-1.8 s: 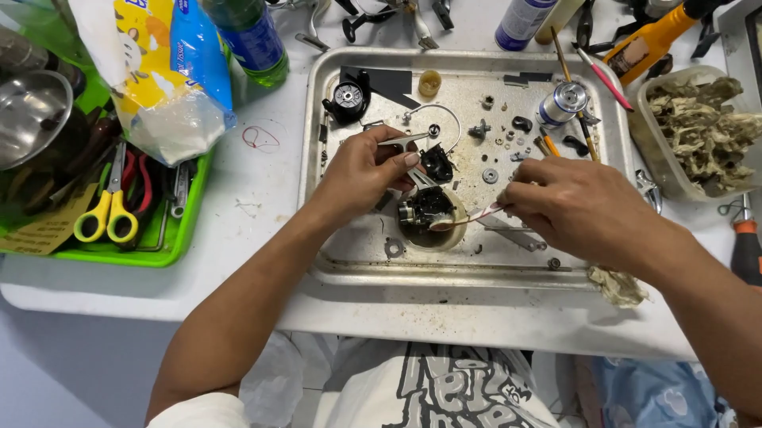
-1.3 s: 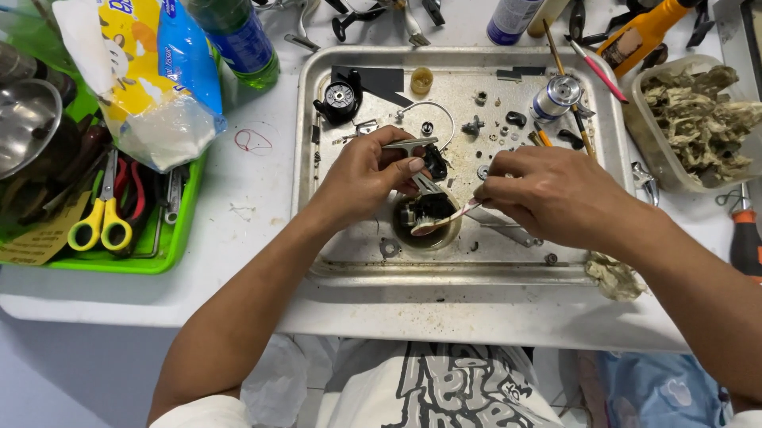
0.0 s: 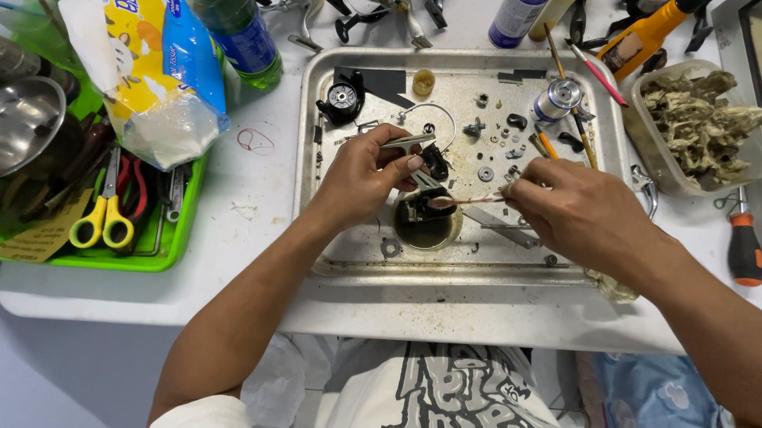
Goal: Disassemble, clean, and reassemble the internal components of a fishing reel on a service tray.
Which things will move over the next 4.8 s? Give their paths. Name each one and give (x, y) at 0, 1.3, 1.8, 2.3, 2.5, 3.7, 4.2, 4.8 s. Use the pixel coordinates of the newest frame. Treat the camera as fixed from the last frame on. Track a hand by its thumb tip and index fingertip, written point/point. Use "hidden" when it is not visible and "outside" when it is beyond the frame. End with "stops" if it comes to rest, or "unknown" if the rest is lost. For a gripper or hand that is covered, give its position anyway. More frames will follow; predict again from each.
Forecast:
left hand: (418, 165)/(418, 152) (425, 173)/(423, 157) (427, 182)/(425, 160) (421, 175)/(421, 155) (422, 178)/(420, 157) (416, 166)/(410, 143) (413, 158)/(409, 143) (416, 163)/(413, 146)
right hand: (512, 203)/(512, 191) (503, 204)/(503, 195) (502, 208)/(508, 204) (498, 204)/(495, 204) (504, 225)/(504, 209) (509, 204)/(509, 203) (502, 208)/(504, 201) (502, 208)/(502, 200)

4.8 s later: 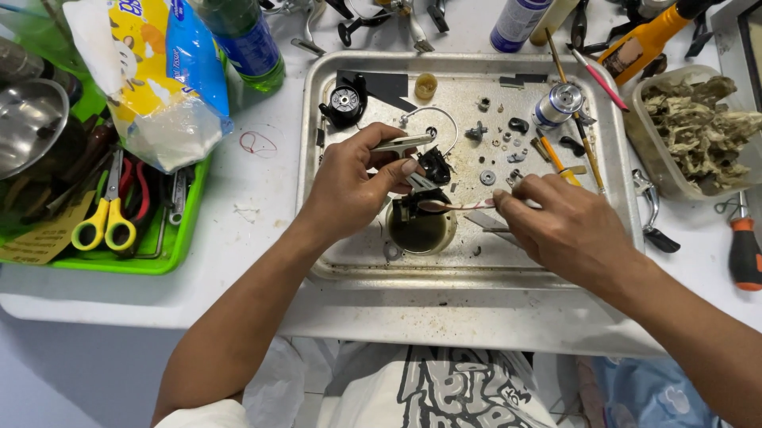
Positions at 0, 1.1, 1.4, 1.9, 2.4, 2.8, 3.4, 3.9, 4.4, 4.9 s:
silver and black fishing reel body: (418, 184) (418, 182) (421, 188) (414, 172) (420, 171) (424, 173) (424, 171) (420, 165) stops
pink and white toothbrush: (474, 206) (475, 206) (473, 216) (478, 202) (492, 201) (481, 210) (476, 210) (481, 205) (495, 203) (483, 209)
left hand: (416, 165)/(413, 148) (413, 164)/(409, 148) (417, 175)/(415, 152) (404, 150)/(400, 139) (415, 157)/(401, 150) (417, 160)/(408, 149) (412, 152)/(406, 143) (408, 150)/(400, 141) (415, 155)/(402, 149) (406, 148)/(395, 146)
right hand: (501, 210)/(502, 203) (502, 217)/(499, 201) (499, 227)/(494, 214) (506, 210)/(507, 202) (519, 224)/(517, 212) (505, 227)/(504, 213) (501, 222)/(503, 222) (500, 233)/(500, 228) (519, 231)/(516, 220) (501, 227)/(501, 216)

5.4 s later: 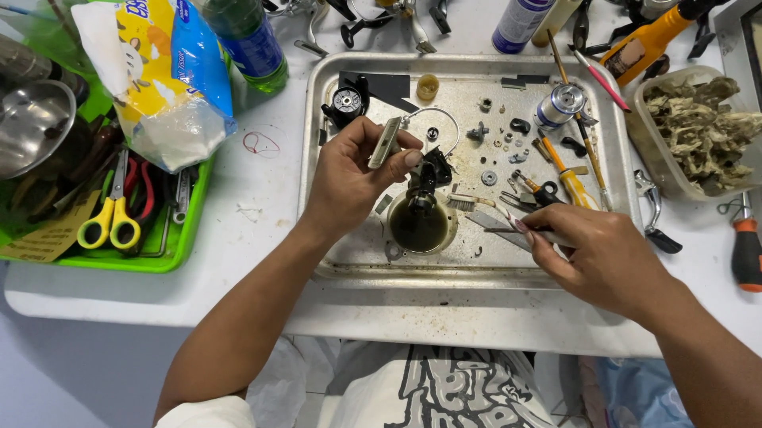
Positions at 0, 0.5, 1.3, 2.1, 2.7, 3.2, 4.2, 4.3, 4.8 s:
silver and black fishing reel body: (414, 172) (404, 180) (424, 192) (430, 196) (414, 169) (416, 165) (432, 167) (433, 165) (454, 176)
pink and white toothbrush: (500, 210) (479, 221) (476, 219) (478, 211) (487, 208) (477, 205) (481, 194) (481, 194) (487, 199)
small round cup of solvent: (421, 224) (421, 224) (421, 223) (422, 217) (418, 211) (414, 204) (420, 212) stops
left hand: (413, 158)/(397, 149) (417, 158)/(406, 145) (447, 205)/(434, 194) (429, 205)/(429, 196) (415, 161)/(419, 146) (419, 161)/(416, 151) (444, 165)/(442, 151) (449, 159)/(444, 147) (462, 182)/(459, 169)
right hand: (529, 241)/(524, 230) (503, 235)/(511, 229) (494, 228)/(510, 219) (490, 223)/(512, 216) (518, 215)/(522, 204) (497, 224)/(496, 211) (504, 190)/(505, 181) (504, 192)/(502, 183) (506, 210)/(500, 224)

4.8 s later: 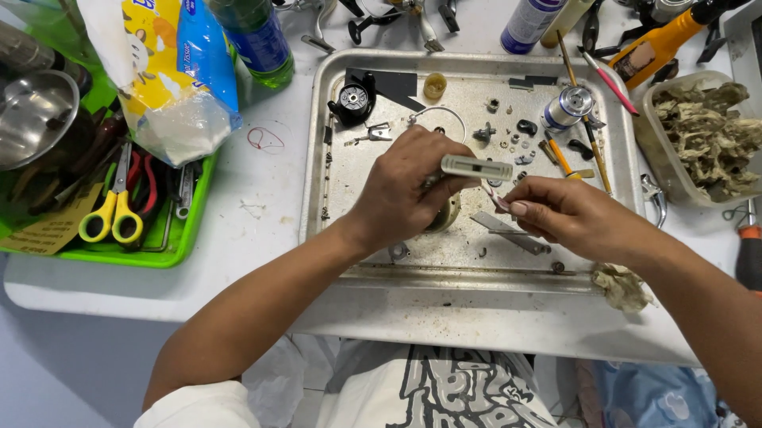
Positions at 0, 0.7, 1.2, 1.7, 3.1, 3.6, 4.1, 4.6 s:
silver and black fishing reel body: (464, 174) (444, 169) (438, 165) (458, 162) (442, 165) (452, 159) (438, 156) (451, 161)
left hand: (472, 179)/(470, 166) (455, 171)/(454, 157) (457, 150)/(454, 145) (467, 175)/(470, 155) (462, 166)/(455, 159) (464, 173)/(453, 160) (454, 151)/(447, 140) (455, 176)/(441, 170)
right hand: (514, 209)/(506, 223) (519, 202)/(516, 194) (516, 186)/(536, 210) (520, 217)/(512, 229) (518, 187)/(522, 183) (515, 215)/(507, 239) (514, 187)/(519, 190) (527, 186)/(532, 178)

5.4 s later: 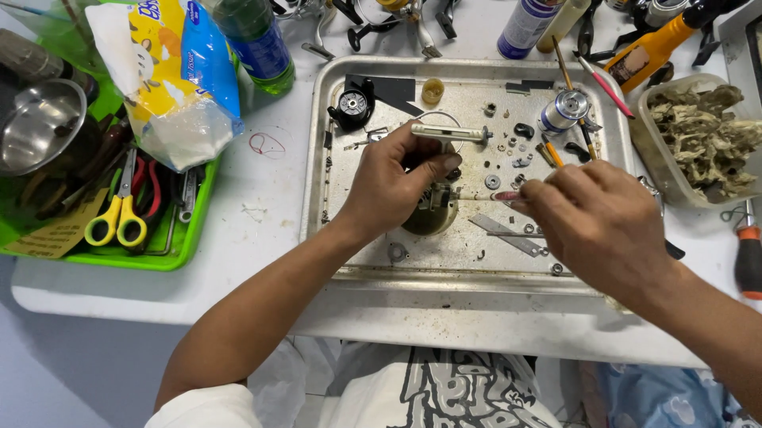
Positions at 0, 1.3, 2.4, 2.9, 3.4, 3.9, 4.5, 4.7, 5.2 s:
silver and black fishing reel body: (443, 164) (459, 169) (474, 191) (442, 168) (442, 160) (415, 169) (410, 170) stops
pink and white toothbrush: (499, 196) (492, 213) (521, 193) (501, 198) (505, 201) (510, 201) (501, 199) (496, 203) (492, 207)
left hand: (454, 165)/(450, 153) (467, 184)/(455, 173) (477, 205)/(473, 192) (455, 170)/(454, 159) (451, 179)/(441, 169) (415, 149)/(425, 142) (405, 145)/(419, 142) (400, 139)/(419, 139) (395, 132)/(413, 136)
right hand: (510, 201)/(525, 188) (517, 231)/(496, 224) (524, 204)/(528, 193) (514, 190)/(520, 179) (531, 219)/(542, 243) (537, 217)/(525, 214) (517, 216)/(513, 221) (515, 219)/(507, 221) (510, 219)/(503, 220)

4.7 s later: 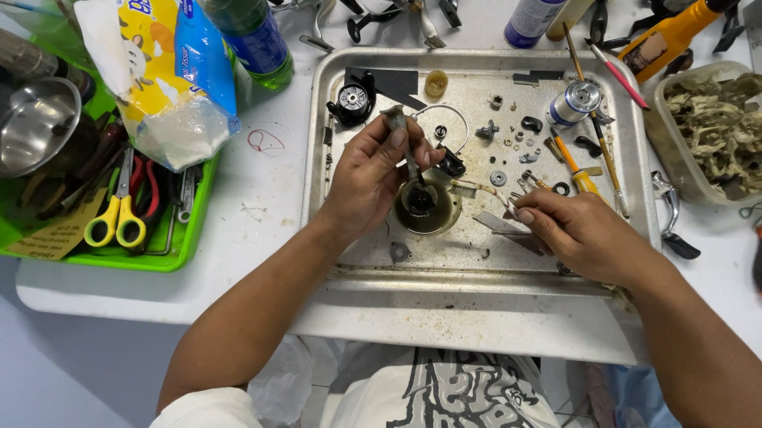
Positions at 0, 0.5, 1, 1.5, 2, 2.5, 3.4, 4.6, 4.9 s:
silver and black fishing reel body: (412, 168) (410, 165) (413, 167) (419, 161) (422, 158) (423, 158) (419, 156) (448, 166) (445, 159)
pink and white toothbrush: (502, 200) (498, 204) (505, 200) (497, 207) (485, 205) (507, 214) (488, 209) (484, 212) (496, 197)
left hand: (402, 136)/(421, 136) (396, 129)/(416, 132) (409, 141)/(423, 137) (425, 149)/(432, 138) (427, 148)/(432, 143) (428, 151)/(427, 144) (424, 149)/(425, 136) (460, 176)/(456, 169) (456, 171)/(449, 171)
right hand: (522, 217)/(514, 218) (518, 217)/(510, 217) (522, 217)/(518, 223) (521, 223)/(521, 212) (499, 222)/(515, 200) (533, 236)/(536, 207) (518, 227)/(521, 214) (502, 232)/(504, 251) (513, 199)/(524, 194)

